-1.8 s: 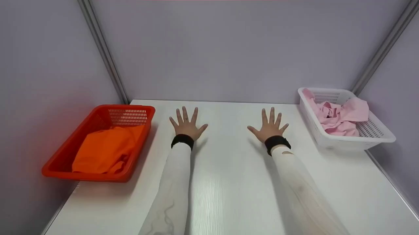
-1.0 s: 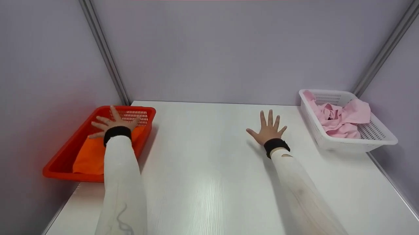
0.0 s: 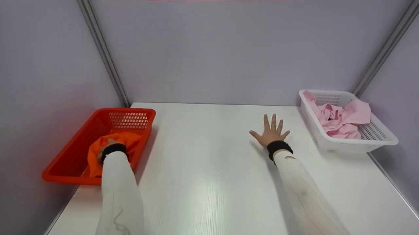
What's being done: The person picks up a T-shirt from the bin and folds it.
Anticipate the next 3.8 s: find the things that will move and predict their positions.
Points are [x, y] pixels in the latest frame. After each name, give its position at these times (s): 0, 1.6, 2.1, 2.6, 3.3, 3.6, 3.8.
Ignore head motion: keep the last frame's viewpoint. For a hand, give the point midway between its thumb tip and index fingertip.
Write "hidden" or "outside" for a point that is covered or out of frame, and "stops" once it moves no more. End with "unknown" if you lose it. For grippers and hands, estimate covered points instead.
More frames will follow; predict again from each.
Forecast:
orange T-shirt: [123, 141] [214, 128] [216, 148] [222, 138] [222, 126] [236, 129] [238, 123]
left hand: [117, 148] [214, 132] unknown
right hand: [257, 123] [255, 126] [219, 138] [242, 144] [233, 127] [250, 83] [270, 63]

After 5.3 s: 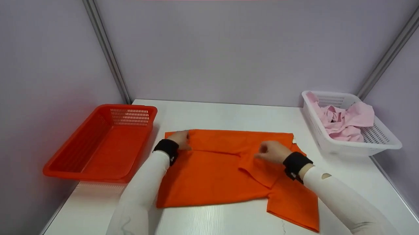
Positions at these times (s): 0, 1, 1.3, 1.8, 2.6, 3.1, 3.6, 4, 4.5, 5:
orange T-shirt: hidden [237, 152] [234, 155] [234, 151] [234, 150] [234, 149] [234, 151] [236, 162] [241, 150] [239, 148]

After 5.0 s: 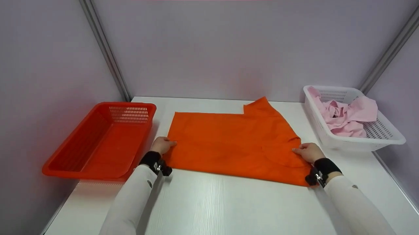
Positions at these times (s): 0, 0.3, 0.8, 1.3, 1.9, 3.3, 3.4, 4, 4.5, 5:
orange T-shirt: [239, 145] [239, 144] [238, 144] [237, 147] [237, 148] [242, 162] [242, 162] [237, 161] stops
left hand: [171, 142] [168, 138] [164, 149] [162, 156] [158, 156] [183, 145] [180, 135] [179, 125] [177, 122] [177, 121]
right hand: [295, 152] [295, 137] [301, 148] [310, 167] [307, 167] [290, 143] [288, 136] [275, 125] [277, 128] [277, 125]

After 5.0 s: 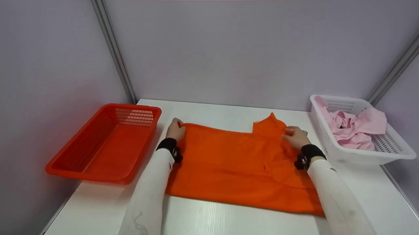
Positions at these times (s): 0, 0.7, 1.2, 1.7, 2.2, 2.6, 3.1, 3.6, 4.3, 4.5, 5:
orange T-shirt: [241, 168] [243, 176] [240, 166] [242, 179] [241, 178] [242, 180] [241, 176] [240, 172] stops
left hand: [181, 126] [181, 163] [179, 125] [172, 159] [173, 173] [166, 158] [170, 151] [171, 153] [169, 161] [169, 162] [169, 157]
right hand: [282, 133] [294, 152] [299, 120] [304, 190] [302, 211] [314, 167] [307, 165] [306, 167] [306, 169] [306, 172] [303, 174]

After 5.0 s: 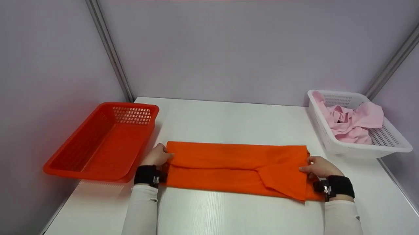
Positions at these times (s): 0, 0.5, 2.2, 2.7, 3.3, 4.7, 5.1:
orange T-shirt: [238, 168] [238, 168] [237, 169] [238, 161] [246, 156] stops
left hand: [168, 155] [178, 164] [176, 148] [188, 161] [226, 180] [223, 211] [224, 205]
right hand: [301, 169] [293, 159] unknown

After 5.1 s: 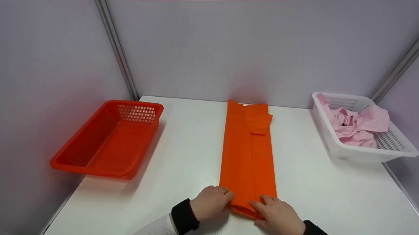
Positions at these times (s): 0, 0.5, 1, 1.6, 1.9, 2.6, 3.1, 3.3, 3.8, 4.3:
left hand: [226, 204] [237, 212] [237, 216] [240, 170] [234, 152] [226, 151] [241, 166] [238, 175] [227, 176] [239, 191]
right hand: [250, 213] [255, 208] [258, 219] [270, 177] [259, 157] [264, 157] [251, 164] [248, 175] [262, 180] [252, 186]

